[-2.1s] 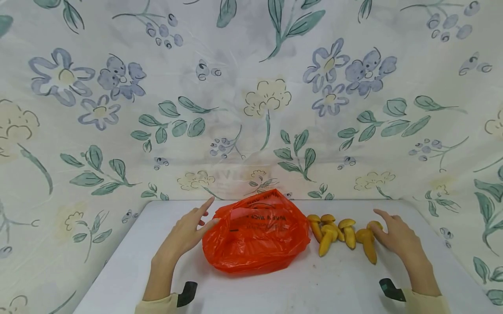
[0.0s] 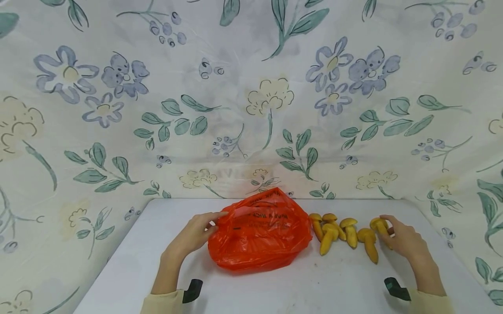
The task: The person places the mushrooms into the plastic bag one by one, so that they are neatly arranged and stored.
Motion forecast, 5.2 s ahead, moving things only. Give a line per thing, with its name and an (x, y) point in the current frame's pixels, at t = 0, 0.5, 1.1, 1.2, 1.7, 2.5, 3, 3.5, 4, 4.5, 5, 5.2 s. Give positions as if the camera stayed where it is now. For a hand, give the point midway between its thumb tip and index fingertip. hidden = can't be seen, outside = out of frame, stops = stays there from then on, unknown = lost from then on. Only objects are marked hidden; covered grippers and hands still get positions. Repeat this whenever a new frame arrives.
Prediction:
yellow mushroom: (382, 229) (380, 222) (376, 221) (375, 221) (361, 219) (321, 213) (307, 213) (290, 211) (276, 216) (262, 224) (248, 229) (245, 230)
right hand: (366, 225) (365, 219) (360, 219) (359, 219) (345, 217) (306, 209) (292, 209) (277, 208) (262, 213) (247, 220) (234, 224) (231, 225)

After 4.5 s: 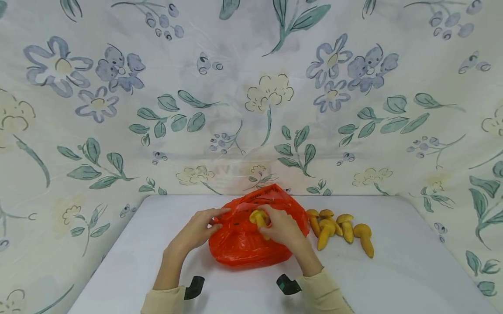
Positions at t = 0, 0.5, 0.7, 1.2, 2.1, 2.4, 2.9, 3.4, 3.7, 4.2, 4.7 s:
yellow mushroom: (260, 221) (247, 226) (244, 227) (242, 229) (240, 231) stops
right hand: (246, 217) (233, 221) (229, 222) (227, 223) (226, 224) (227, 224) (233, 221) (243, 219) (251, 214) (264, 213) (282, 214)

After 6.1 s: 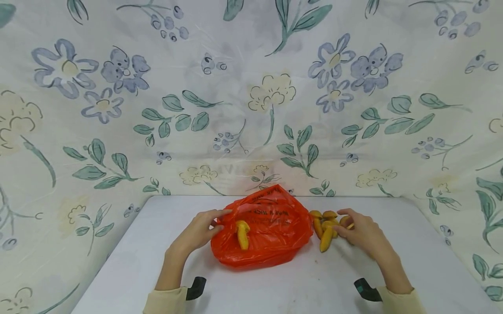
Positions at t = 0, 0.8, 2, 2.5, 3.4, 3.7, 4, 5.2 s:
right hand: (321, 220) (334, 222) (349, 229) (349, 232) (350, 232) (350, 232) (350, 232) (346, 225)

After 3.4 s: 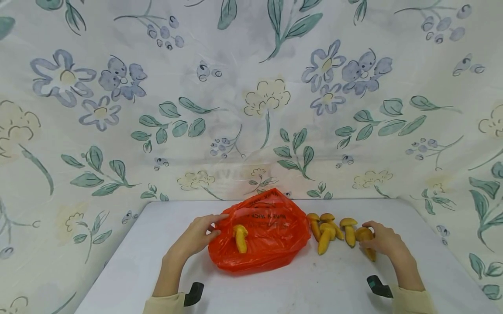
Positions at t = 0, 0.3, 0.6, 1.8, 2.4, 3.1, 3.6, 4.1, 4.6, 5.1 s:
dark yellow mushroom: (366, 242) (366, 241) (366, 241) (363, 237) (358, 235) (343, 223) (332, 220) (319, 219) (310, 221) (306, 223)
right hand: (348, 234) (348, 234) (347, 234) (343, 227) (338, 226) (323, 215) (313, 213) (300, 211) (292, 213) (287, 214)

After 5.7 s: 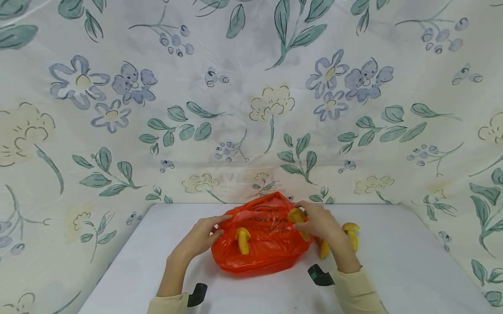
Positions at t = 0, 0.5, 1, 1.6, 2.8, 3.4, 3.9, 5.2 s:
dark yellow mushroom: (299, 223) (290, 226) (282, 231) (275, 234) (261, 237) stops
right hand: (280, 215) (271, 218) (264, 223) (257, 226) (245, 229) (243, 231) (243, 233) (248, 227)

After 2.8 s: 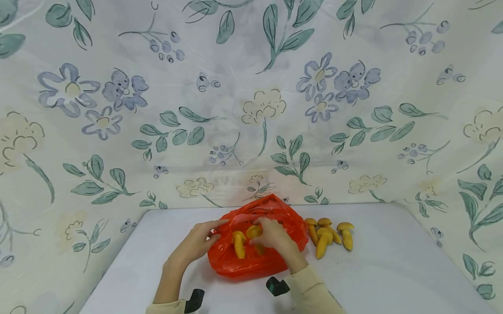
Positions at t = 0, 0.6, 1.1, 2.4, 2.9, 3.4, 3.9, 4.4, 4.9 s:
right hand: (240, 232) (239, 234) (239, 236) (243, 230) (251, 224) (269, 221) (286, 221) (299, 223) (308, 223)

